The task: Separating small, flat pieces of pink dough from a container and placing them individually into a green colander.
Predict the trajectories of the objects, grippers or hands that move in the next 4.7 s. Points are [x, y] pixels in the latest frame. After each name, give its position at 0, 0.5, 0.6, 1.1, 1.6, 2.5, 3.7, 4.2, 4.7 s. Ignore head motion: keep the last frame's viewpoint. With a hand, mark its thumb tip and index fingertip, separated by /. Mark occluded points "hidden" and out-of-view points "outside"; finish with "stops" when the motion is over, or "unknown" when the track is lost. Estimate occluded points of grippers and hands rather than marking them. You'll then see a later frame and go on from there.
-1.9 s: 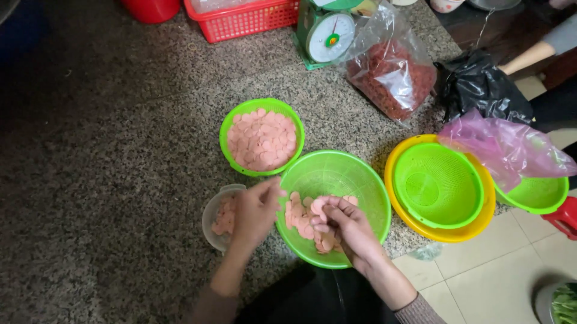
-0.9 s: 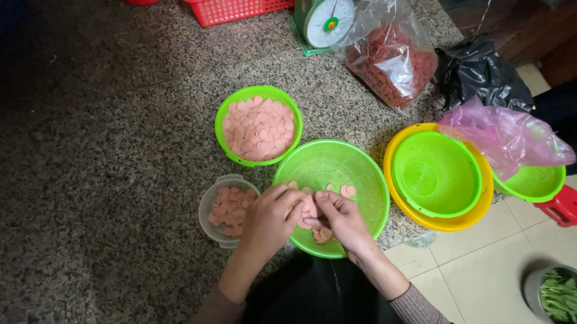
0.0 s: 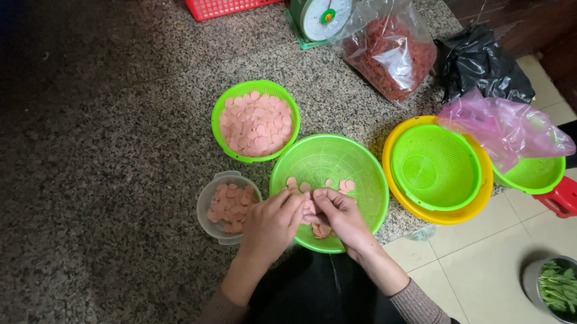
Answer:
handful of pink dough discs: [308, 204] [322, 192] [322, 192] [313, 196] [308, 205] [306, 197] [311, 194] stops
left hand: [303, 205]/[302, 202] [300, 208]/[302, 207] [296, 205]/[296, 206] [250, 168]/[251, 158] [298, 202]/[299, 197] [302, 201]/[306, 188] [306, 195]/[309, 189] [307, 200]/[312, 191] [303, 205]/[310, 192]
right hand: [314, 194]/[306, 199] [327, 190]/[324, 185] [327, 191]/[324, 186] [322, 192]/[313, 189] [315, 202]/[304, 187] [312, 199]/[305, 191] [316, 192]/[314, 192] [312, 194]/[305, 195] [313, 198]/[306, 197]

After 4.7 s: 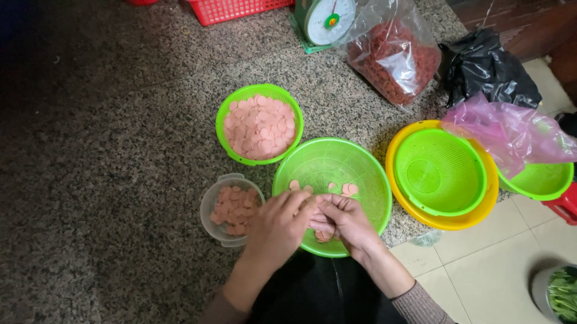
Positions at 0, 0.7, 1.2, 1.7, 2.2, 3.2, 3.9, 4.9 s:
pink dough disc: hidden [206, 136] [164, 138] [164, 138] hidden hidden hidden hidden
left hand: [307, 210]/[315, 197] [239, 157]/[242, 145] [300, 203]/[304, 200] [185, 142]/[188, 129] [169, 143]/[162, 149] [287, 204]/[284, 193] [284, 206]/[281, 196] [285, 204]/[286, 193]
right hand: [317, 203]/[311, 202] [322, 204]/[319, 193] [311, 211]/[304, 203] [320, 203]/[312, 197] [325, 197]/[317, 194] [319, 204]/[321, 185] [284, 223]/[285, 217] [284, 217]/[287, 214]

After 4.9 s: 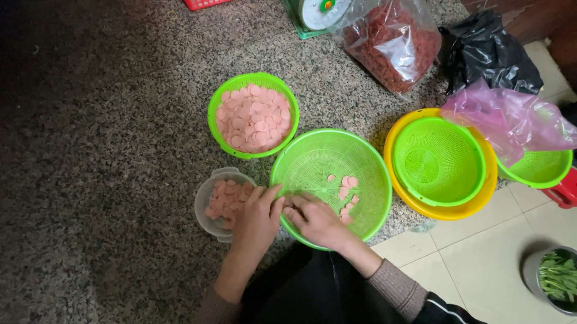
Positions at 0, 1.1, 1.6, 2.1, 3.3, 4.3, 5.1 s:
left hand: [281, 197]/[282, 185] [306, 193]/[306, 180] [307, 201]/[305, 198] [258, 150]/[266, 151] [283, 163]/[271, 151] [272, 155]/[276, 149] [299, 189]/[300, 185]
right hand: [281, 210]/[284, 207] [329, 184]/[324, 181] [327, 188]/[323, 182] [324, 184]/[318, 179] [322, 185]/[313, 180] stops

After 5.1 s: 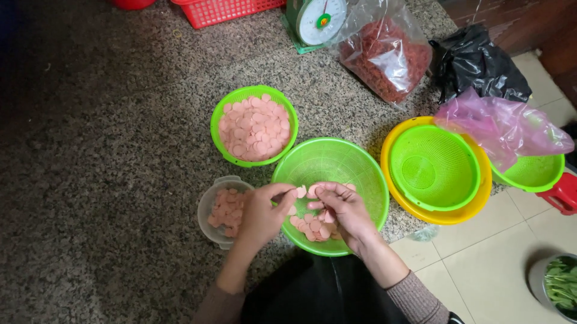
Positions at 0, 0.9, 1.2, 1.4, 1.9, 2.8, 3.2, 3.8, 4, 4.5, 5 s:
handful of pink dough discs: [321, 201] [318, 203] [320, 204] [318, 204] [317, 205] [320, 206] [322, 214] [323, 200] [323, 200] [313, 197] [309, 202]
pink dough disc: hidden [303, 195] [286, 170] hidden hidden hidden hidden hidden hidden hidden hidden
pink dough disc: hidden hidden hidden hidden hidden [312, 194] [299, 186] hidden hidden hidden hidden
left hand: [298, 195]/[299, 190] [300, 197]/[300, 194] [285, 174]/[287, 167] [240, 149]/[232, 133] [301, 198]/[298, 193] [307, 192]/[307, 187] [296, 188]/[295, 185] [303, 192]/[309, 178] [321, 219]/[325, 199] [306, 196]/[305, 184] [303, 203]/[301, 200]
right hand: [317, 189]/[312, 186] [313, 193]/[310, 190] [317, 191]/[312, 188] [316, 193]/[309, 188] [315, 192]/[304, 190] [321, 186]/[310, 184] [322, 188]/[309, 186] [329, 186]/[316, 175] [332, 185]/[318, 175] [317, 190]/[307, 184] [313, 191]/[308, 191]

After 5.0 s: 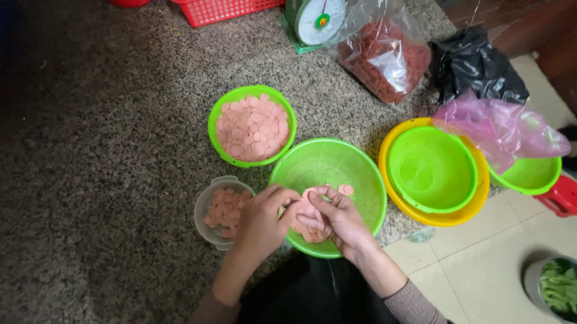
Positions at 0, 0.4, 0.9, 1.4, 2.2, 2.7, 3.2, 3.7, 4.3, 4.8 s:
handful of pink dough discs: [307, 203] [322, 191] [318, 200] [320, 195] [319, 207] [310, 206] [307, 207] [308, 202] [308, 206] [315, 201]
left hand: [301, 205]/[299, 202] [253, 155]/[252, 143] [315, 198]/[314, 187] [249, 162]/[251, 149] [316, 202]/[316, 196] [299, 199]/[303, 191] [295, 201]/[300, 193] [255, 161]/[262, 161] [299, 201]/[297, 195] [251, 156]/[249, 146]
right hand: [311, 193]/[306, 192] [322, 193]/[320, 187] [324, 188]/[318, 191] [326, 191]/[317, 191] [321, 196]/[315, 194] [312, 199]/[306, 197] [307, 200]/[302, 198] [314, 195]/[307, 197] [312, 198]/[305, 196] [315, 201]/[311, 184]

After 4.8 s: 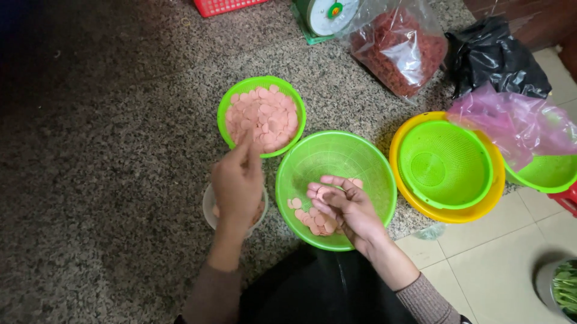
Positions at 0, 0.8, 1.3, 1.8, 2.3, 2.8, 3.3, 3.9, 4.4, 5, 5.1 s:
handful of pink dough discs: [324, 195] [321, 198] [320, 205] [320, 214] [319, 209] [321, 211] [324, 216] [330, 212] [333, 206] [320, 198] [318, 201]
pink dough disc: hidden hidden hidden [311, 201] [287, 174] hidden hidden hidden hidden hidden hidden
left hand: [261, 148]/[259, 138] [300, 200]/[303, 195] [241, 190]/[243, 185] [306, 200]/[306, 196] [282, 173]/[283, 177] [291, 186]/[296, 179] [307, 204]/[300, 209] [289, 179]/[293, 169] [333, 207]/[336, 195] [307, 195]/[308, 193] [309, 195]/[307, 195]
right hand: [324, 195]/[320, 178] [323, 193]/[318, 181] [322, 183]/[311, 194] [329, 181]/[305, 196] [330, 184]/[313, 186] [331, 182]/[310, 184] [330, 184]/[310, 183] [334, 178]/[315, 183] [350, 169]/[322, 168] [329, 184]/[310, 189] [323, 189]/[313, 193]

